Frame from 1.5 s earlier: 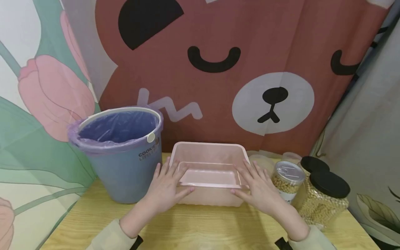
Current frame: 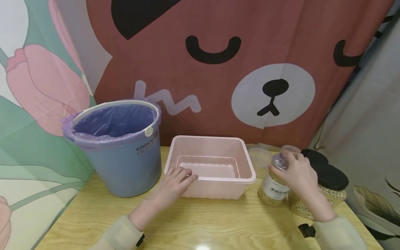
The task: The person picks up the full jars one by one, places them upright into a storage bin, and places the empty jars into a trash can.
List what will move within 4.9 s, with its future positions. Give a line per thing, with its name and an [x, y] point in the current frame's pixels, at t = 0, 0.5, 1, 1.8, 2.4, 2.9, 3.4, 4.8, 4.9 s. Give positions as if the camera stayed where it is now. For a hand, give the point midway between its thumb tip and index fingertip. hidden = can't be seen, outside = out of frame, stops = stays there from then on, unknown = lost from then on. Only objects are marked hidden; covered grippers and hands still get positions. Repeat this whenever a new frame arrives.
white-labeled jar of beans with clear lid: [275, 183] [277, 167] [273, 145] [215, 141] [192, 156] stops
right hand: [278, 159] [278, 144] [271, 120] [209, 121] [186, 140] [182, 147] [184, 143] [306, 130] [319, 136]

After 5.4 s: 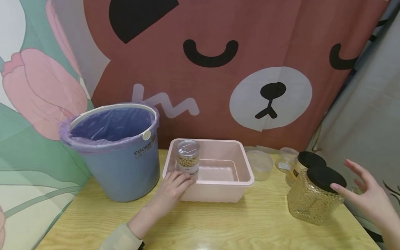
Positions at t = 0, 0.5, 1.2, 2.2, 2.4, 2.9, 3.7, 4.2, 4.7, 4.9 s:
large square jar of beans with black lid: [317, 195] [317, 194] [314, 193] [293, 163] [287, 151] [260, 136] [226, 158] [221, 162] stops
right hand: [342, 171] [337, 179] [329, 180] [308, 146] [299, 133] [267, 118] [229, 144] [222, 151] [221, 155] [223, 156]

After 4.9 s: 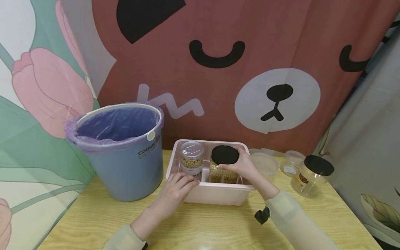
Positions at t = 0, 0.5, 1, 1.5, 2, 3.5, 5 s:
empty yellow-labeled jar with black lid: [312, 176] [312, 176] [312, 176] [312, 176] [312, 176] [312, 175] [297, 148]
left hand: [198, 185] [196, 186] [178, 164] [148, 139] [145, 137] [151, 148] [150, 149]
right hand: [227, 157] [228, 157] [250, 153] [299, 146] [341, 163] [326, 164] [312, 126]

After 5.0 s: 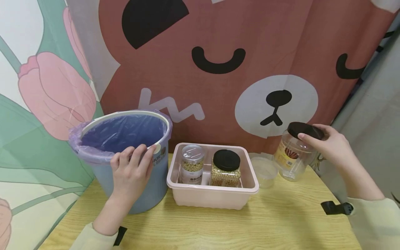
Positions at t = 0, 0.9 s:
empty yellow-labeled jar with black lid: [297, 151] [217, 104]
right hand: [310, 130] [232, 83]

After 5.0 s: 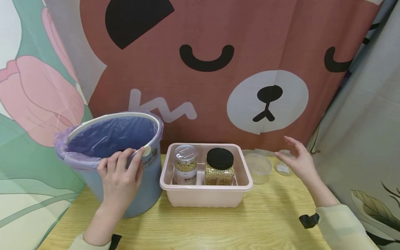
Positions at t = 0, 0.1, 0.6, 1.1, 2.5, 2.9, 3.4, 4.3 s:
wide clear plastic jar: [258, 169] [258, 169] [258, 169] [257, 167] [263, 156] [262, 147] [248, 126] hidden
right hand: [283, 145] [279, 150] [269, 163] [266, 165] [275, 150] [276, 140] [265, 118] unknown

